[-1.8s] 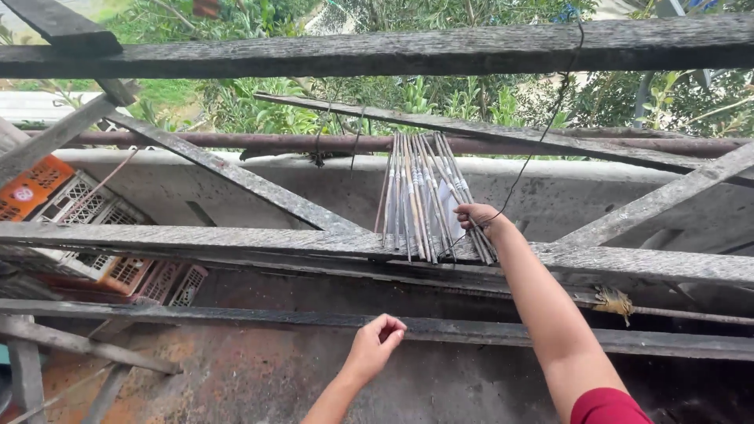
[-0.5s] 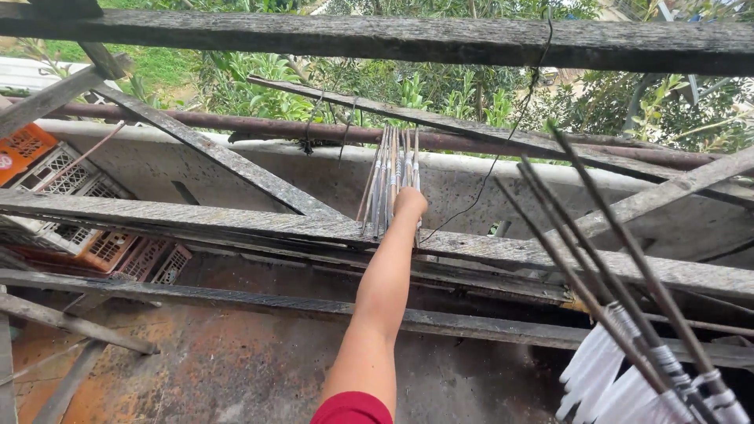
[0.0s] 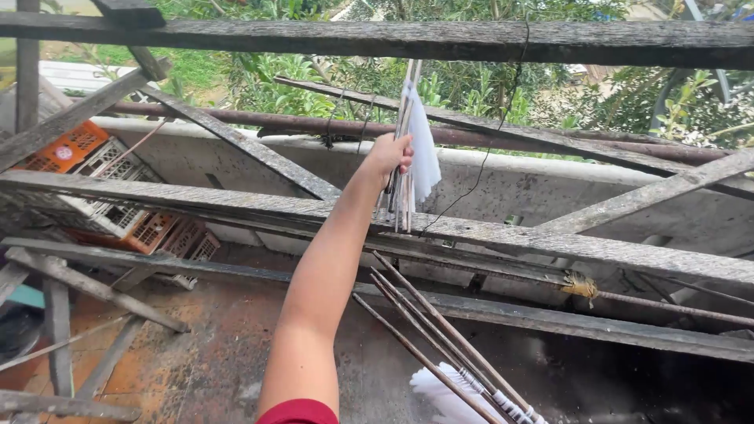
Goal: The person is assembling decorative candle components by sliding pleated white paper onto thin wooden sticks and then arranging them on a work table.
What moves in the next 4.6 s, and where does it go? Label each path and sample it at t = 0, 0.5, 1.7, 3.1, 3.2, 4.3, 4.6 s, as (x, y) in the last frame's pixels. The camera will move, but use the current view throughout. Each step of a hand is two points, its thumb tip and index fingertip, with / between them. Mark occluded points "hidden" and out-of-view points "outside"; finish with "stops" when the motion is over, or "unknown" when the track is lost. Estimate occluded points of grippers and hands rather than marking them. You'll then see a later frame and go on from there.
bunch of sticks with white candles: hidden (440, 407) outside hidden hidden hidden hidden
bunch of sticks with white candles: (412, 135) (213, 235) outside hidden hidden hidden hidden
left hand: (410, 136)/(411, 142) (221, 239)/(221, 247) outside unknown

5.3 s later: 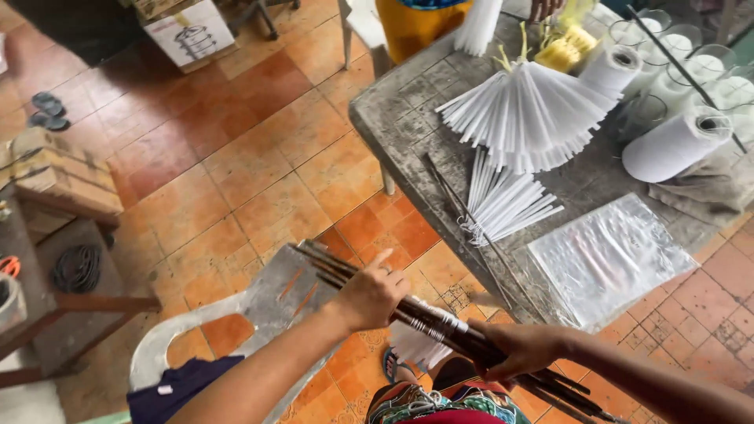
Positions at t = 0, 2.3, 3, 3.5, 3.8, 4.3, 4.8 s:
bunch of sticks with white candles: (434, 326) (505, 218) (497, 212) (504, 211) stops
wooden stick with white candles: hidden hidden hidden (528, 196) (581, 174) (604, 132) (637, 94)
wooden stick with white candles: hidden hidden hidden (539, 198) (608, 180) (710, 147) outside
left hand: (404, 296)/(401, 296) (470, 191)/(481, 187) (462, 197)/(482, 179) (466, 179)/(485, 169) (518, 162)/(531, 149) (588, 124)/(591, 122) (629, 72)/(617, 69)
right hand: (483, 382)/(473, 358) outside (587, 197)/(588, 197) (544, 216)/(550, 215) (602, 185)/(605, 180) (714, 156)/(718, 149) outside

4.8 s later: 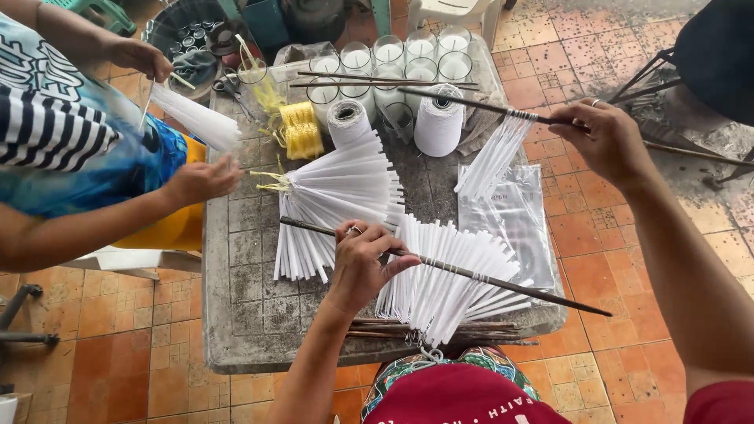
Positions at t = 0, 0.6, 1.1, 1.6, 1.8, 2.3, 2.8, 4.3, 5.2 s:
wooden stick with white candles: (445, 267) (424, 265) (447, 266) (444, 249) (421, 239) (371, 244) (337, 289) (314, 282) (409, 258)
wooden stick with white candles: (530, 117) (484, 222) (481, 230) stops
wooden stick with white candles: hidden hidden hidden hidden hidden (425, 329) (441, 265) (400, 247) (381, 278)
left hand: (419, 261)/(402, 252) (399, 264)/(382, 262) (422, 268)/(414, 264) (417, 255)/(416, 248) (396, 254)/(395, 251) (352, 263)/(351, 263) (311, 318)/(304, 306) (305, 292)/(285, 299) (383, 282)/(384, 283)
right hand: (553, 129)/(551, 116) (491, 229)/(489, 221) (426, 294)/(420, 269) (433, 284)/(439, 272) (448, 296)/(450, 286) (448, 330)/(449, 322) (469, 270)/(469, 259) (472, 219)/(474, 213) (438, 275)/(427, 266)

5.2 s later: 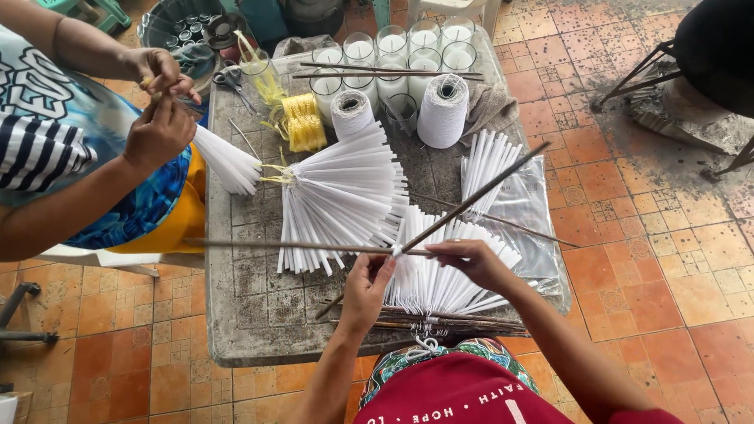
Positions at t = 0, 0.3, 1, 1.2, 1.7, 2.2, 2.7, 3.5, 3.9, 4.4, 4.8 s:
wooden stick with white candles: (415, 241) (390, 231) (392, 258) (394, 269) (386, 288) (363, 275) (342, 276) (405, 258) (412, 218) (413, 235) (429, 248)
wooden stick with white candles: (395, 251) (496, 238) (496, 213) stops
wooden stick with white candles: hidden hidden (435, 307) (427, 296) (452, 271) (504, 233) (481, 253) hidden (531, 246) (516, 184) (482, 165)
left hand: (389, 265)/(391, 267) (367, 259)/(370, 261) (365, 285)/(362, 287) (366, 292)/(363, 288) (351, 312)/(347, 301) (342, 292)/(331, 303) (334, 287)/(317, 293) (389, 278)/(382, 276) (394, 281)/(389, 277) (395, 282)/(391, 282) (409, 289)/(406, 290)
right hand: (443, 260)/(432, 251) (523, 256)/(519, 245) (456, 323)/(456, 313) (456, 306)/(457, 301) (503, 198)/(505, 191) (546, 191)/(546, 185) (522, 196)/(521, 191) (459, 241)/(451, 236) (538, 267)/(530, 258) (487, 209)/(486, 205) (486, 222)/(491, 211)

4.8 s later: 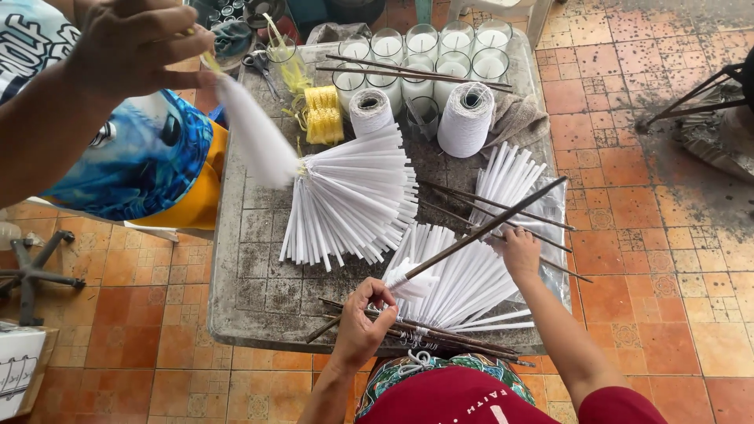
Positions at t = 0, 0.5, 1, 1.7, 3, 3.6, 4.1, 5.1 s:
wooden stick with white candles: (418, 270) (413, 270) (336, 265) (368, 221) (386, 230) (360, 248) (344, 303) (355, 269)
wooden stick with white candles: (495, 238) (528, 215) (522, 209) (319, 389) (270, 406) (289, 376) (390, 280) (322, 305)
left hand: (391, 309)/(388, 309) (380, 319)/(376, 320) (344, 309)/(351, 300) (405, 295)/(376, 243) (389, 290)/(390, 265) (356, 301)/(346, 268) (316, 324)/(319, 329) (324, 312)/(314, 316)
right hand: (496, 240)/(503, 229) (516, 213)/(533, 212) (541, 203)/(538, 191) (449, 274)/(436, 263) (422, 283)/(409, 274) (437, 240)/(428, 227) (477, 186)/(498, 211) (406, 259)/(380, 240)

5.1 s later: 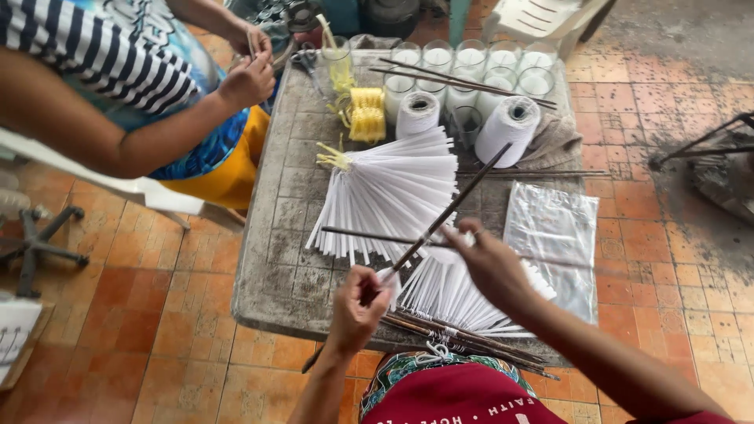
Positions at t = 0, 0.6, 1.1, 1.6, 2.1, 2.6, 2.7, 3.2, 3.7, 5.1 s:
wooden stick with white candles: (406, 257) (302, 261) (268, 227) (308, 264) stops
wooden stick with white candles: (462, 249) (457, 276) (423, 254) (418, 256) (418, 252) (509, 184) (520, 188) (574, 224) (576, 222) (571, 239)
left hand: (388, 289)/(377, 291) (271, 283)/(266, 273) (249, 234)/(245, 224) (287, 273)/(295, 261) (437, 290)/(442, 246) (480, 296)/(494, 292) (490, 297)/(496, 289) (492, 294)/(496, 273) (494, 217)/(501, 209) (426, 312)/(424, 306)
right hand: (466, 247)/(443, 227) (470, 274)/(445, 272) (443, 255)/(420, 249) (429, 264)/(411, 254) (438, 263)/(421, 248) (509, 193)/(500, 176) (518, 199)/(510, 182) (561, 227)/(564, 223) (568, 231)/(569, 225) (486, 332)/(490, 325)

